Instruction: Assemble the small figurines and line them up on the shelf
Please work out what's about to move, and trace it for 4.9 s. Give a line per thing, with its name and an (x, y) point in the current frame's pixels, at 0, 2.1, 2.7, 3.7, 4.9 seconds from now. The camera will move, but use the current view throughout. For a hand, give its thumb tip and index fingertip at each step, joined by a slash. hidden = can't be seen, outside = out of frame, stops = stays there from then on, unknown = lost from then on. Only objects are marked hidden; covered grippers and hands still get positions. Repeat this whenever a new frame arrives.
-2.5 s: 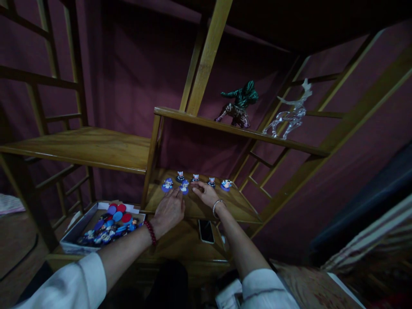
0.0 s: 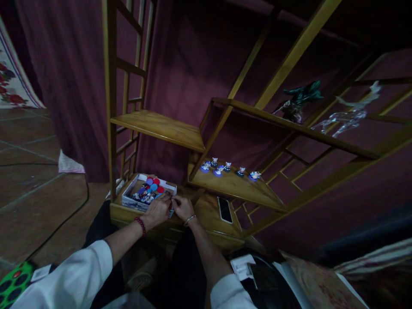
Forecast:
right hand: (173, 200)/(168, 200) (156, 203)/(153, 201) stops

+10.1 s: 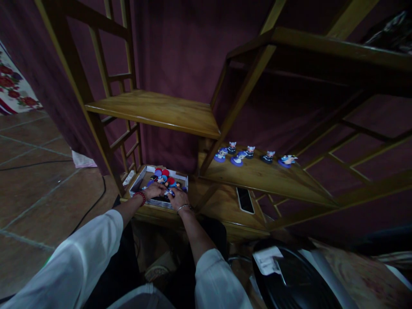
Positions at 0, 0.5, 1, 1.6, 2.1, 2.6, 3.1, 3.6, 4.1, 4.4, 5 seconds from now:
left hand: (165, 192)/(168, 193) (164, 192)/(167, 192) (160, 182)/(162, 182) (156, 178)/(159, 177) (157, 177)/(159, 174) (159, 179)/(161, 171) (156, 178)/(162, 172) (157, 176)/(162, 172) stops

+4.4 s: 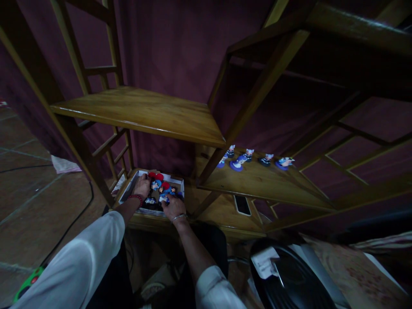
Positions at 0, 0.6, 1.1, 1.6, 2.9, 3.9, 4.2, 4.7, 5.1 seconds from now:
small white and dark blue figurine: (164, 198) (164, 199) (165, 199) (165, 199) (167, 199) (170, 204) stops
left hand: (148, 184)/(153, 180) (148, 184)/(153, 180) (148, 184)/(152, 180) (150, 185)/(153, 183) (154, 197)/(160, 190) (159, 202)/(164, 193) (162, 206)/(165, 193) (162, 207)/(162, 193) (162, 206)/(163, 197)

